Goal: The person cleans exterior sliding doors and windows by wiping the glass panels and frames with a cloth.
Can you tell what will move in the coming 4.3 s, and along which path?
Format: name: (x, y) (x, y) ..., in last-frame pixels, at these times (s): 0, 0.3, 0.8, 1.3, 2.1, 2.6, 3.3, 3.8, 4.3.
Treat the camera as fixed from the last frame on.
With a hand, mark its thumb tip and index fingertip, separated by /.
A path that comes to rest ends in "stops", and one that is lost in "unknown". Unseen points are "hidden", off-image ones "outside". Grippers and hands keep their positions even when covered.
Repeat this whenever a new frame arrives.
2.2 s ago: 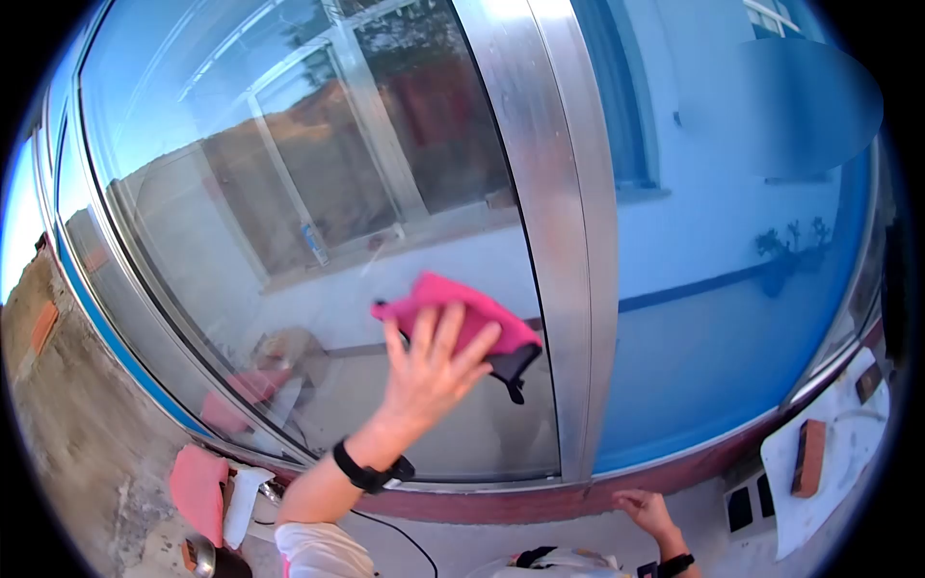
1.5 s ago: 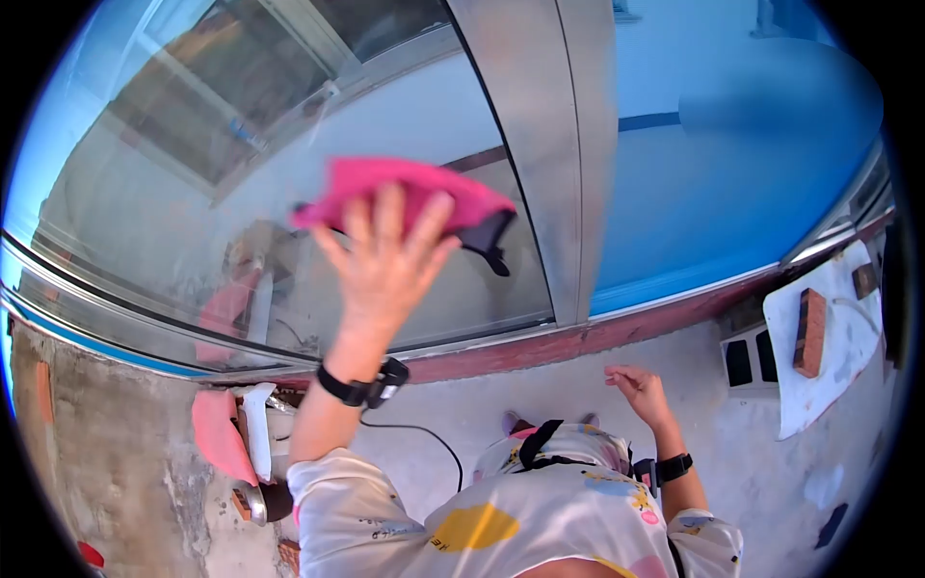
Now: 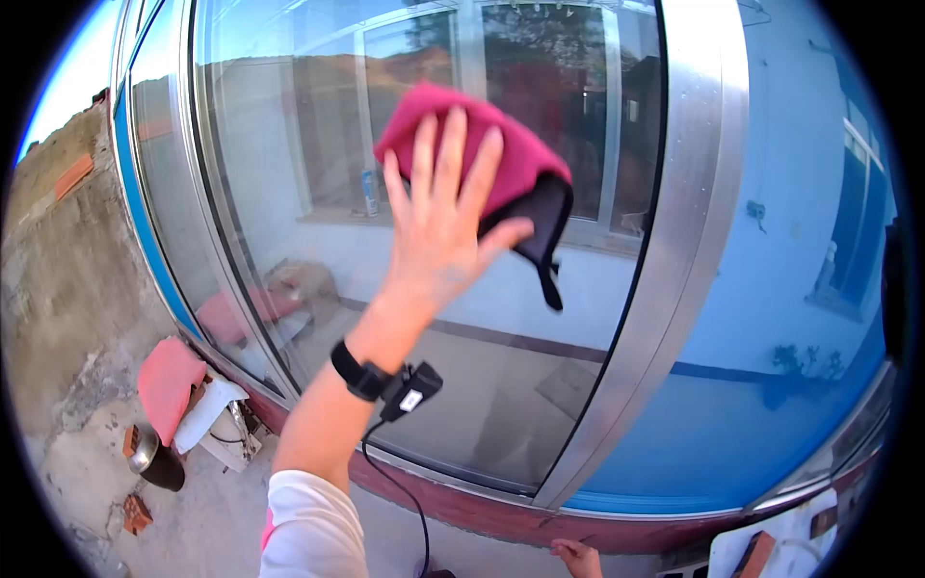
pink and black cleaning cloth: (477, 162) (466, 425) (394, 88) (429, 171) hidden hidden (250, 287) (333, 414) (416, 460)
left hand: (527, 224)/(498, 137) (491, 442)/(485, 416) (453, 145)/(410, 72) (460, 163)/(429, 88) unknown

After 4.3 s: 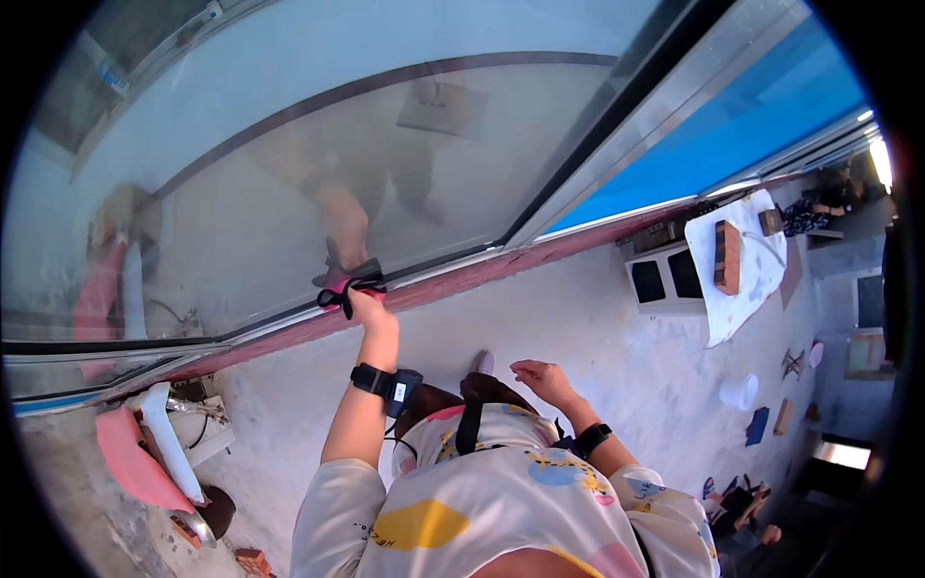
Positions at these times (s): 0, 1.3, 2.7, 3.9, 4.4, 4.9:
pink and black cleaning cloth: (348, 295) (559, 282) (639, 87) hidden hidden hidden
left hand: (355, 275)/(365, 268) (538, 357)/(544, 318) (427, 381)/(423, 360) unknown
right hand: (522, 374)/(518, 368) (600, 271)/(568, 261) (616, 179)/(624, 155) unknown

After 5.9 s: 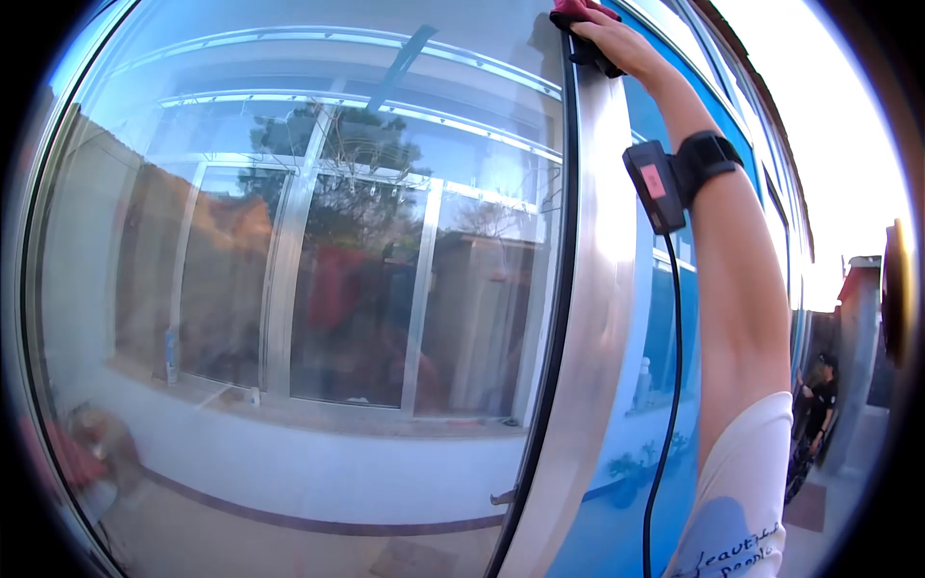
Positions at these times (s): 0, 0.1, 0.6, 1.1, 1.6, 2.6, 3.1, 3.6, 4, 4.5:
pink and black cleaning cloth: hidden hidden (552, 527) outside outside outside outside outside (695, 577) (693, 557)

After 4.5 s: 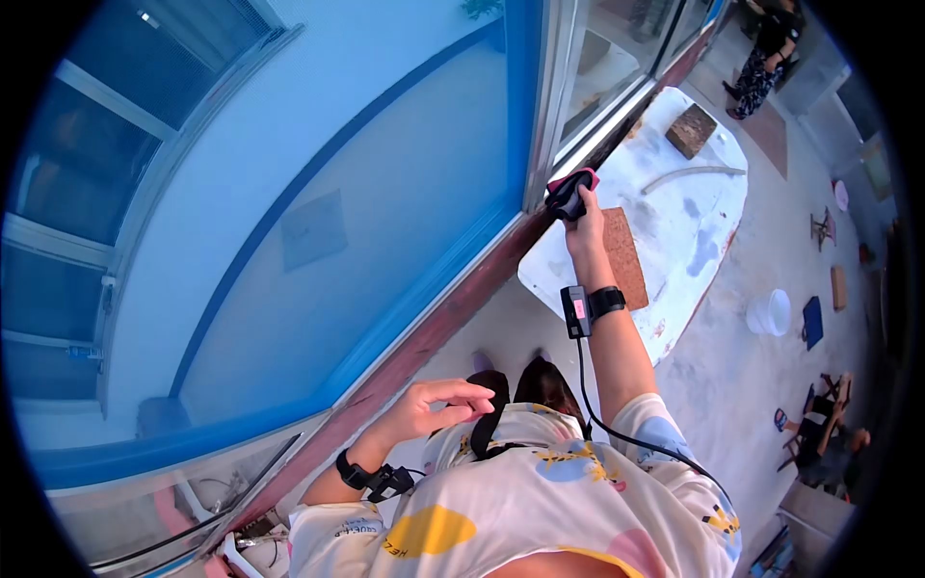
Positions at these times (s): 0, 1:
pink and black cleaning cloth: (569, 194) (547, 190)
left hand: (466, 413)/(486, 395) (503, 353)/(506, 336)
right hand: (583, 183)/(579, 177) (548, 181)/(547, 173)

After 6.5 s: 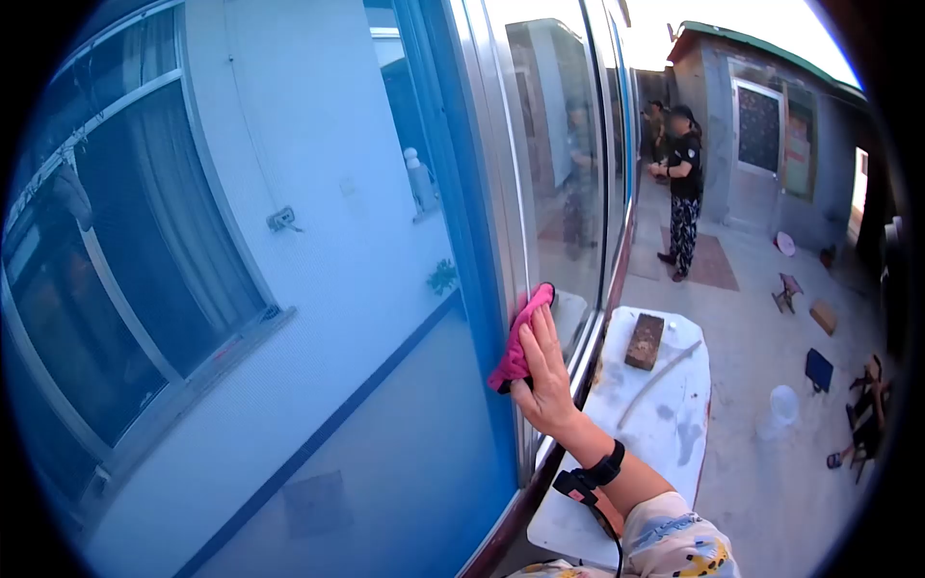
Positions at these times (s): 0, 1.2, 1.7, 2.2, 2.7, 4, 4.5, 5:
pink and black cleaning cloth: (522, 341) (561, 427) (546, 417) (547, 418) (539, 433) (535, 453) (543, 453) (608, 465)
left hand: outside/(460, 576) (518, 566)/(521, 552) (526, 575)/(525, 563) outside/(520, 577) outside/(522, 576) outside outside (586, 549)/(573, 528)
right hand: (517, 394)/(520, 350) (571, 415)/(562, 420) (549, 411)/(553, 406) (549, 416)/(552, 414) (545, 421)/(548, 422) (541, 448)/(534, 449) (544, 453)/(542, 454) (621, 459)/(600, 465)

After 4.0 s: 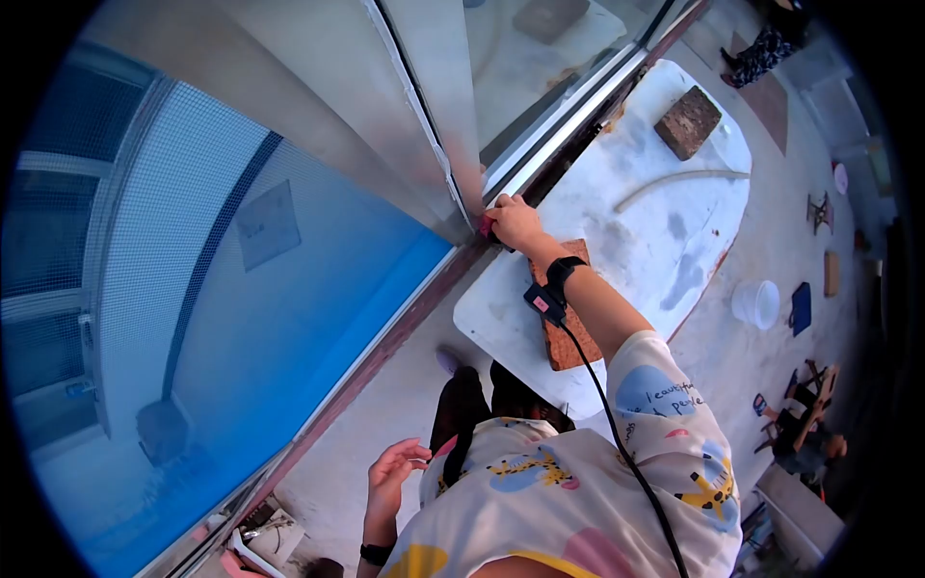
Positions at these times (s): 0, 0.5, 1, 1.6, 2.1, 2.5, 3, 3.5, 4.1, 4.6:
pink and black cleaning cloth: (487, 224) (497, 228) (573, 322) (592, 445) (735, 406) (768, 284) (687, 58) (622, 71) (651, 48) (622, 75)
left hand: (409, 462)/(415, 440) (415, 471)/(421, 447) (490, 444)/(488, 397) (587, 453)/(591, 437) (743, 417)/(736, 395) (752, 348)/(742, 322) (720, 321)/(702, 312) (727, 317)/(706, 321) (731, 306)/(714, 305) (723, 323)/(706, 321)
right hand: (497, 221)/(487, 217) (499, 229)/(496, 229) (594, 322)/(561, 315) (642, 428)/(625, 409) (743, 404)/(726, 384) (777, 279)/(770, 257) (694, 57)/(691, 41) (619, 78)/(621, 67) (655, 46)/(652, 41) (627, 73)/(625, 71)

